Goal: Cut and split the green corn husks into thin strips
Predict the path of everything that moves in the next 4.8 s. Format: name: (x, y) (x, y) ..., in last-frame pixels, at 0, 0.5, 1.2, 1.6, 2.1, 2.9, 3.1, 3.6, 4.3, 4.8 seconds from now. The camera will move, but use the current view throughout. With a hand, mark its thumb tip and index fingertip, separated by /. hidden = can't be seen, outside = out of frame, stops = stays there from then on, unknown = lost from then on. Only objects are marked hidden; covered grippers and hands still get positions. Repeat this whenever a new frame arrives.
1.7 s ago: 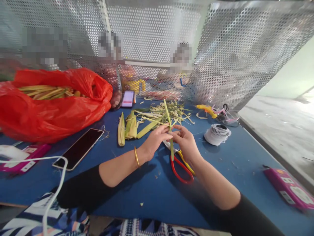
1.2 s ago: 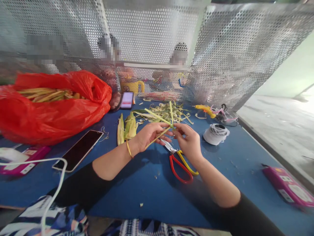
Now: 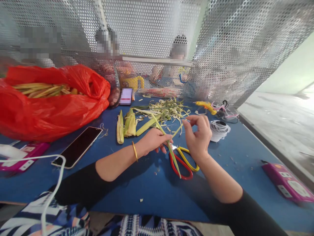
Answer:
woven green corn husk strips: (168, 139) (167, 135) (165, 128) (165, 128) (168, 128) (161, 126) (165, 127) (170, 131) (162, 126) (168, 129)
left hand: (175, 137)/(173, 145) (171, 135)/(171, 140) (168, 128)/(170, 127) (169, 129)/(171, 127) (173, 130)/(172, 130) (167, 127)/(162, 128) (171, 131)/(167, 133) (177, 137)/(172, 138) (168, 125)/(164, 127) (173, 133)/(170, 134)
right hand: (183, 120)/(184, 122) (172, 130)/(170, 134) (170, 131)/(168, 136) (158, 141)/(157, 143) (174, 130)/(173, 132) (170, 134)/(161, 133) (172, 129)/(166, 130) (173, 128)/(173, 137) (165, 128)/(164, 136) (169, 128)/(174, 132)

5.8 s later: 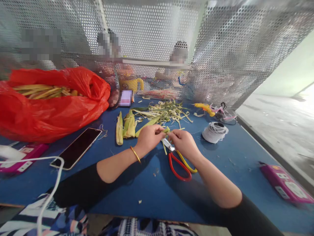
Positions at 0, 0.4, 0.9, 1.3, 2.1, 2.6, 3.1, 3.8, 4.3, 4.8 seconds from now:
woven green corn husk strips: (166, 132) (168, 134) (170, 142) (173, 150) (173, 146) (167, 133) (163, 129) (164, 128) (162, 126) (165, 130)
left hand: (165, 134)/(166, 134) (165, 136)/(168, 137) (167, 143)/(168, 147) (168, 153)/(168, 159) (174, 151)/(169, 157) (171, 135)/(166, 139) (171, 130)/(166, 132) (169, 128)/(166, 131) (170, 129)/(164, 129) (172, 132)/(165, 133)
right hand: (169, 134)/(170, 143) (166, 132)/(171, 135) (169, 133)/(172, 137) (171, 129)/(174, 134) (177, 120)/(178, 127) (172, 128)/(174, 135) (159, 141)/(155, 140) (156, 145)/(159, 151) (168, 130)/(170, 137) (176, 119)/(170, 132)

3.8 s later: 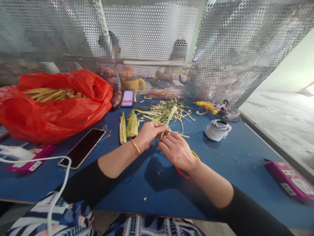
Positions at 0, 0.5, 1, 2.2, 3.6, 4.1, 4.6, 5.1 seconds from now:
woven green corn husk strips: (166, 127) (164, 125) (167, 129) (171, 141) (168, 126) (166, 126) (167, 127) (171, 131)
left hand: (171, 127)/(168, 129) (172, 127)/(166, 128) (174, 131)/(167, 132) (180, 139)/(175, 148) (174, 127)/(172, 129) (173, 128)/(169, 127) (170, 127)/(166, 130) (174, 131)/(167, 137)
right hand: (159, 144)/(162, 150) (170, 129)/(172, 136) (178, 117)/(172, 130) (172, 128)/(173, 136) (165, 136)/(170, 143) (170, 129)/(169, 133) (171, 135)/(171, 143) (173, 125)/(173, 129)

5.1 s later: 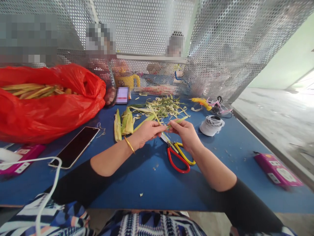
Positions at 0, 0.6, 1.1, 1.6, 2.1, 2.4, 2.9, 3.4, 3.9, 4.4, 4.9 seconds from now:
woven green corn husk strips: (166, 127) (164, 128) (166, 132) (164, 120) (163, 121) (161, 120) (162, 123) (169, 128) (164, 117) (169, 118) (162, 123)
left hand: (170, 127)/(163, 134) (171, 139)/(166, 146) (172, 132)/(167, 139) (169, 123)/(169, 121) (168, 123)/(165, 120) (164, 122)/(164, 121) (166, 120)/(164, 123) (173, 129)/(168, 136) (164, 126)/(169, 118) (164, 118)/(168, 116) (166, 122)/(165, 122)
right hand: (168, 121)/(169, 125) (165, 127)/(164, 132) (171, 122)/(168, 125) (161, 130)/(165, 134) (164, 129)/(166, 140) (169, 119)/(169, 128) (166, 127)/(162, 132) (168, 120)/(168, 128) (168, 122)/(168, 127) (170, 123)/(171, 126) (165, 129)/(166, 134)

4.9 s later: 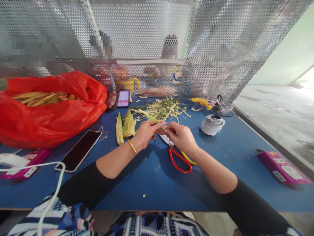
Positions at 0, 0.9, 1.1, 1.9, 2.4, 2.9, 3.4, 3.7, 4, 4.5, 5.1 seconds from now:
woven green corn husk strips: (162, 125) (165, 130) (161, 126) (161, 123) (165, 125) (165, 126) (160, 125) (165, 125) stops
left hand: (166, 123)/(165, 123) (171, 126)/(170, 133) (163, 125)/(166, 125) (164, 123)/(167, 120) (170, 127)/(168, 123) (170, 130)/(168, 126) (163, 127)/(161, 124) (168, 131)/(167, 132) (173, 133)/(171, 136) (165, 127)/(163, 128) (166, 129)/(165, 127)
right hand: (165, 130)/(167, 135) (174, 121)/(173, 126) (165, 130)/(163, 133) (162, 132)/(157, 132) (168, 127)/(168, 132) (169, 128)/(170, 130) (166, 130)/(158, 133) (169, 124)/(166, 128) (170, 125)/(169, 131) (170, 126)/(168, 126) (171, 123)/(171, 130)

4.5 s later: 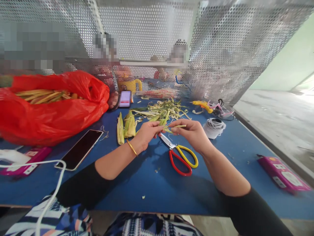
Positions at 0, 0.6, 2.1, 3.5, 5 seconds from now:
woven green corn husk strips: (165, 127) (167, 127) (173, 142) (163, 127) (164, 130)
left hand: (167, 128)/(164, 130) (167, 131)/(166, 128) (174, 146)/(173, 148) (171, 129)/(165, 131) (171, 130)/(166, 131)
right hand: (171, 128)/(169, 128) (172, 125)/(172, 132) (173, 126)/(175, 129) (161, 139)/(159, 139) (169, 125)/(171, 133)

